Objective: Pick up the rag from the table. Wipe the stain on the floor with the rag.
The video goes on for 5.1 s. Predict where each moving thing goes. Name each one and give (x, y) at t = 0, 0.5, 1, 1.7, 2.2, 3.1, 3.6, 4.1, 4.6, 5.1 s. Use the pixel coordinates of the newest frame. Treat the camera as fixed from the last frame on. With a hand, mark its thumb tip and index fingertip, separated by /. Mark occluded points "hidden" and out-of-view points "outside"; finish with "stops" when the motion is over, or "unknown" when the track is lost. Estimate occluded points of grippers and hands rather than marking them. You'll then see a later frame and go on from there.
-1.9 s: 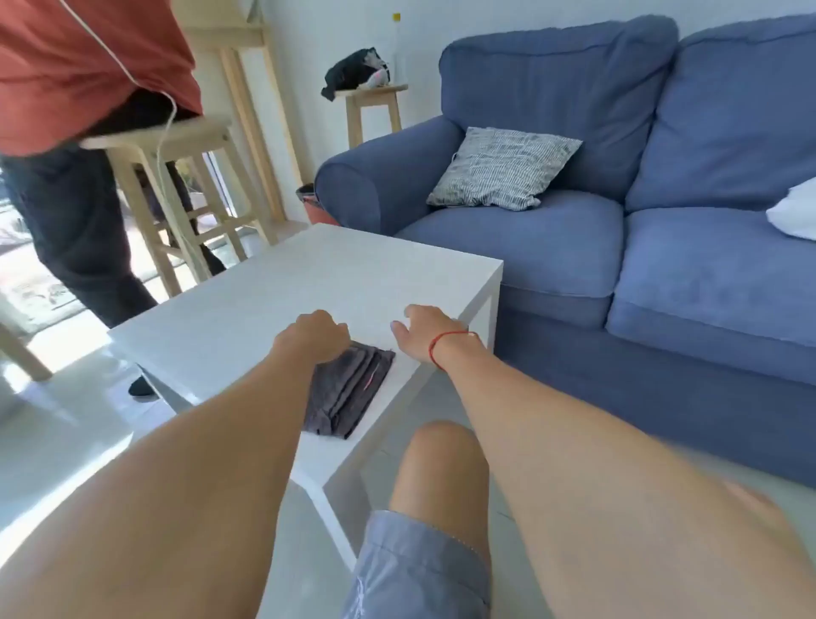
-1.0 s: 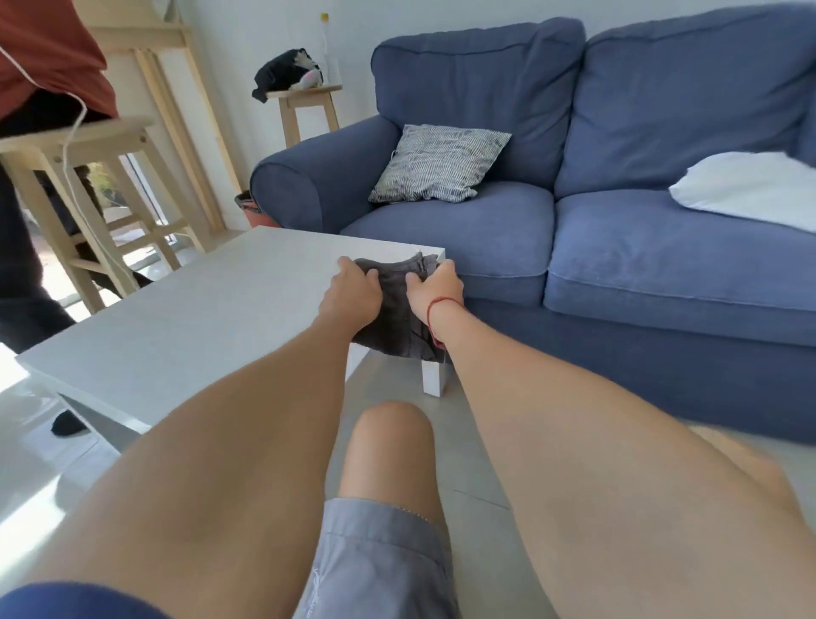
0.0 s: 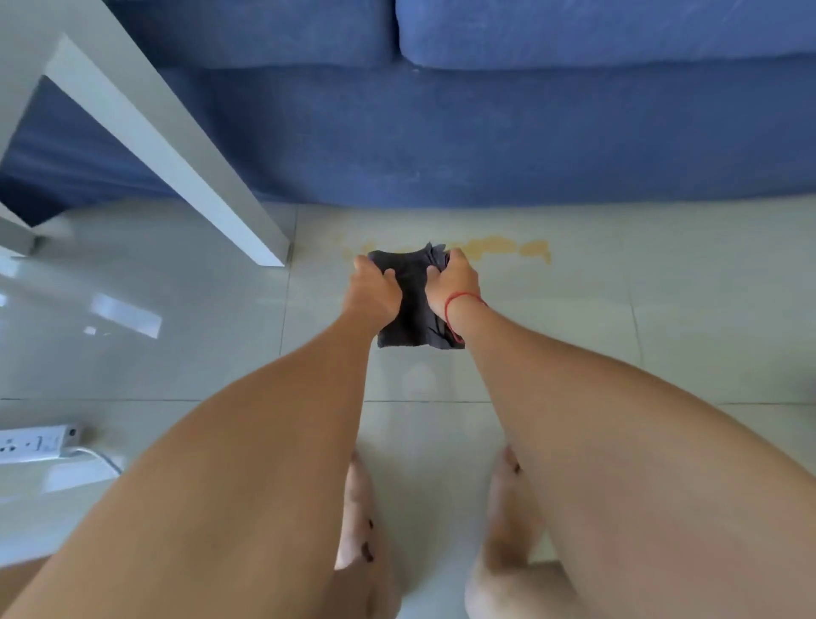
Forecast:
dark gray folded rag: (416, 299) (424, 314) (420, 310) (394, 318) (411, 306) (390, 273) (390, 292) (351, 261) (393, 257) (374, 292)
left hand: (386, 269)/(372, 271) (342, 289)/(309, 278) (323, 287)/(282, 282) (322, 287)/(283, 280) (303, 290)/(278, 275) (300, 288)/(276, 272) (303, 285)/(269, 273) (299, 286)/(265, 275) (299, 286)/(266, 273) (289, 285)/(265, 275)
right hand: (435, 267)/(439, 265) (397, 313)/(406, 279) (385, 309)/(395, 281) (366, 325)/(364, 299) (384, 303)/(385, 280) (364, 273)/(364, 250) (369, 301)/(362, 278) (323, 268)/(322, 245) (364, 255)/(368, 232) (352, 302)/(344, 281)

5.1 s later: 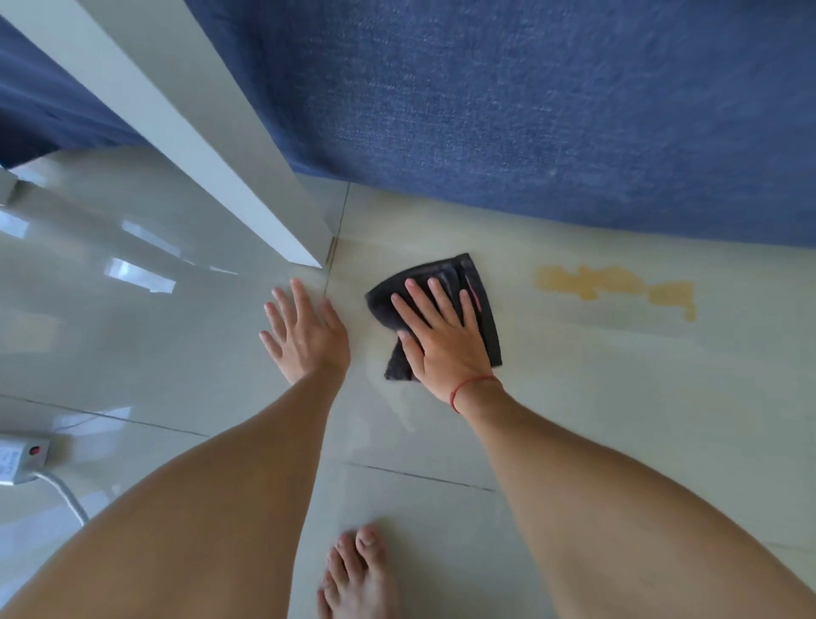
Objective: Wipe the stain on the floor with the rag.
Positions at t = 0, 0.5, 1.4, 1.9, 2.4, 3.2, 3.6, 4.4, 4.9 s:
dark gray folded rag: (436, 319) (530, 284) (599, 296) (564, 323) (550, 285) (642, 290) (678, 348) (628, 335) (635, 276)
left hand: (326, 298)/(295, 277) (403, 301)/(385, 267) (469, 294)/(449, 256) (469, 295)/(450, 255) (468, 292)/(450, 254) (528, 279)/(509, 240) stops
right hand: (406, 333)/(399, 299) (493, 272)/(503, 239) (563, 280)/(576, 248) (533, 329)/(528, 294) (515, 279)/(521, 246) (608, 270)/(625, 240) (647, 337)/(658, 304) (603, 330)/(605, 295) (603, 257)/(613, 230)

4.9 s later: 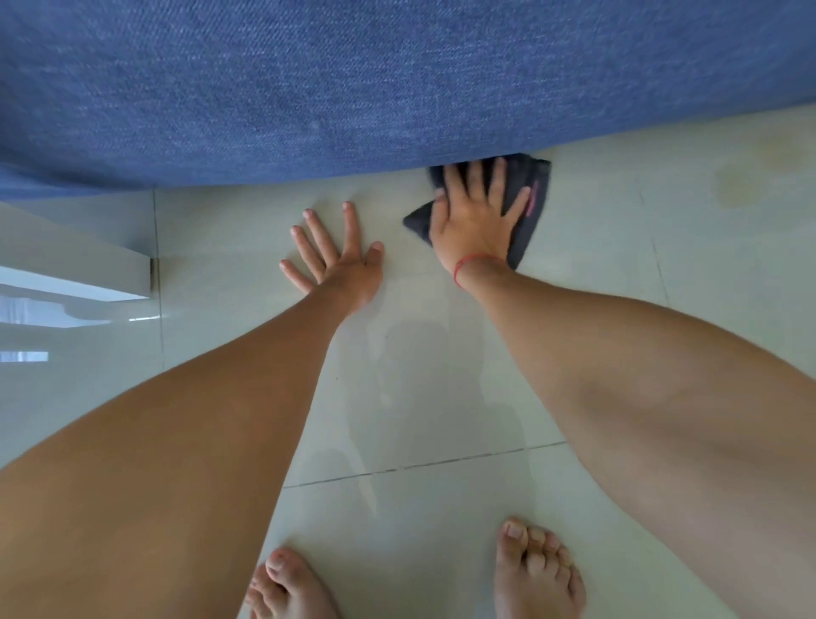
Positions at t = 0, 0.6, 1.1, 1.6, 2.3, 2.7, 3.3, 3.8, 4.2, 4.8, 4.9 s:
dark gray folded rag: (482, 207) (570, 216) (417, 245) (456, 221) (415, 253) (307, 271) (372, 243) (377, 303) (455, 236) (386, 270) (387, 271)
left hand: (375, 241)/(348, 205) (398, 236)/(364, 198) (337, 255)/(315, 215) (264, 273)/(234, 241) (237, 306)/(200, 276) (231, 310)/(202, 274) (202, 322)/(154, 303) (210, 318)/(174, 295) (283, 283)/(257, 249) (369, 249)/(323, 256) (375, 256)/(326, 260)
right hand: (443, 196)/(449, 165) (542, 203)/(558, 172) (384, 259)/(377, 224) (415, 210)/(429, 173) (390, 264)/(377, 229) (270, 290)/(265, 251) (326, 246)/(337, 206) (355, 322)/(339, 287) (415, 231)/(423, 194) (428, 241)/(469, 246) (414, 243)/(456, 249)

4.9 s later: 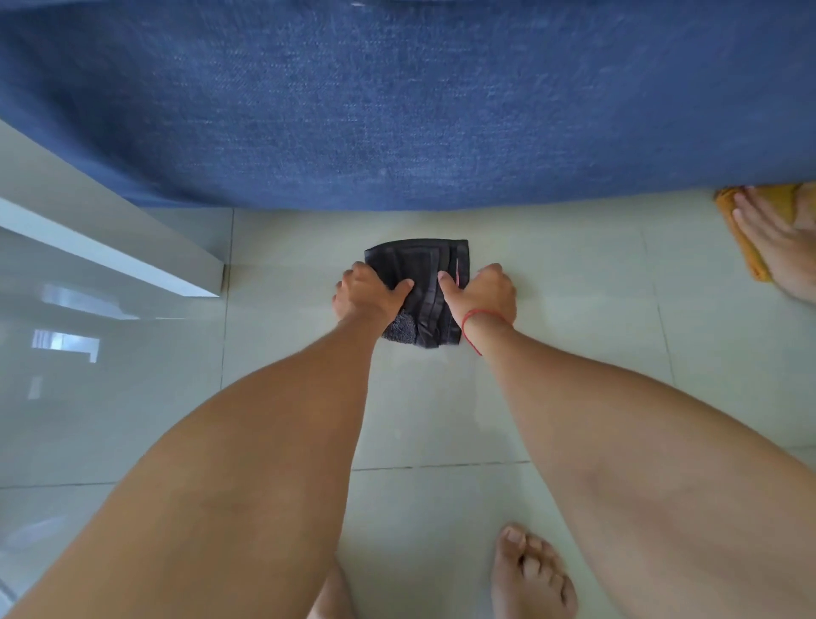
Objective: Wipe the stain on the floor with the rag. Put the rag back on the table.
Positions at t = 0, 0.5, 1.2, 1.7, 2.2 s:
dark gray folded rag: (418, 292) (419, 290) (424, 313) hidden hidden
right hand: (444, 270)/(479, 279) (437, 273)/(460, 272) (448, 277)/(467, 273) unknown

